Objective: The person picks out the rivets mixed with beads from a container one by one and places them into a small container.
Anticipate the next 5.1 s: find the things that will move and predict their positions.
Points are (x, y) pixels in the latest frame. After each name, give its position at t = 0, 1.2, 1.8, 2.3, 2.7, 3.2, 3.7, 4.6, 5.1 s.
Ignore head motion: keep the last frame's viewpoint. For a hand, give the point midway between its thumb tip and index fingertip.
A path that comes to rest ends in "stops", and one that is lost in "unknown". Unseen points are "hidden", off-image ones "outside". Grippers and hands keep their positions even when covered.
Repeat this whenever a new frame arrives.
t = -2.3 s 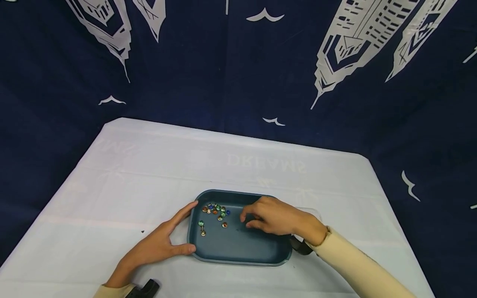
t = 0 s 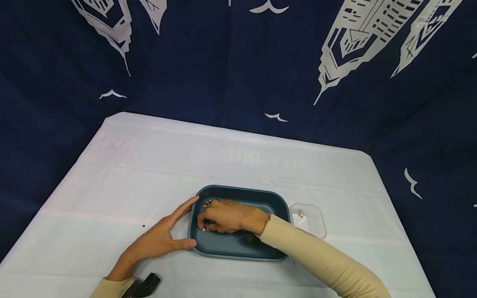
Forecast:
small metal rivet: (204, 229) (228, 221) (263, 217) (277, 214) (288, 211) (296, 211) (298, 224) hidden hidden
right hand: (209, 232) (234, 222) (267, 219) (280, 218) (290, 215) (299, 215) (308, 222) (279, 214) (259, 211)

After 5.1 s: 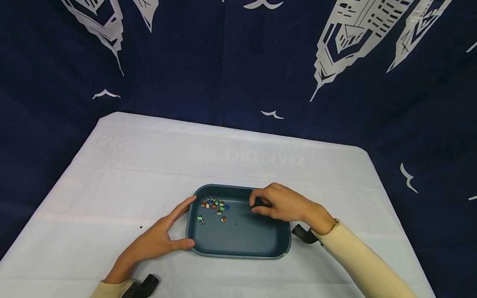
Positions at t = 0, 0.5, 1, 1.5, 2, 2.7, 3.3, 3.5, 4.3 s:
small metal rivet: (203, 223) (203, 223) (203, 223) (203, 223) (203, 223) (215, 220) (235, 215) (246, 215) (277, 213)
right hand: (257, 210) (239, 210) (221, 215) (209, 222) (207, 225) (219, 222) (239, 217) (250, 217) (282, 217)

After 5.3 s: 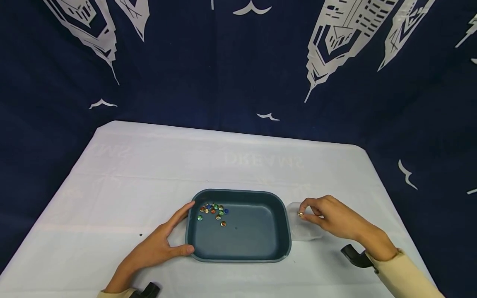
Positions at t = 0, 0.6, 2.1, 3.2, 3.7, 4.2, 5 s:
right hand: (306, 217) (313, 217) (274, 213) (229, 211) (213, 212) stops

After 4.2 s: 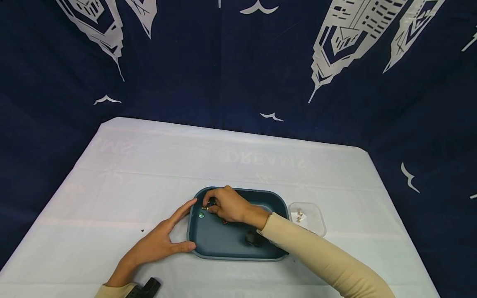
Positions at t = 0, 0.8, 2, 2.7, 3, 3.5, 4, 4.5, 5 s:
small metal rivet: (208, 208) (207, 212) (267, 197) (298, 213) hidden hidden hidden hidden hidden
right hand: (211, 209) (212, 210) (269, 201) (301, 215) (302, 217) (294, 209) (270, 199) (243, 198) (222, 199)

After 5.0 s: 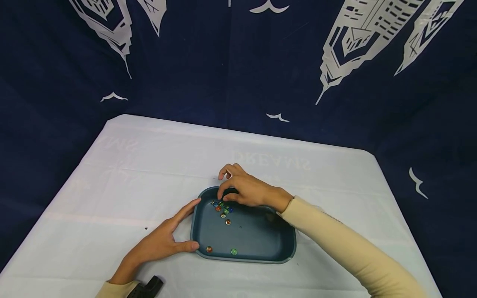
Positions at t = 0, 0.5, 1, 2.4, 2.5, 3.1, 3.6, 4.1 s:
small metal rivet: (216, 204) (216, 204) hidden hidden hidden (225, 197) (244, 191) (266, 190)
right hand: (226, 199) (223, 202) (226, 201) (223, 203) (223, 204) (230, 198) (247, 192) (269, 192)

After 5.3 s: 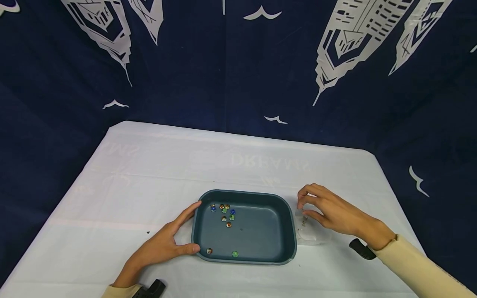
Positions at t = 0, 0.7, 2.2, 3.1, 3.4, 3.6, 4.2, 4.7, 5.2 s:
small metal rivet: (213, 205) (213, 205) (213, 205) hidden hidden hidden (221, 201) (244, 196) (284, 202)
right hand: (307, 214) (311, 213) (214, 205) (213, 204) (212, 203) (213, 203) (225, 202) (249, 198) (289, 204)

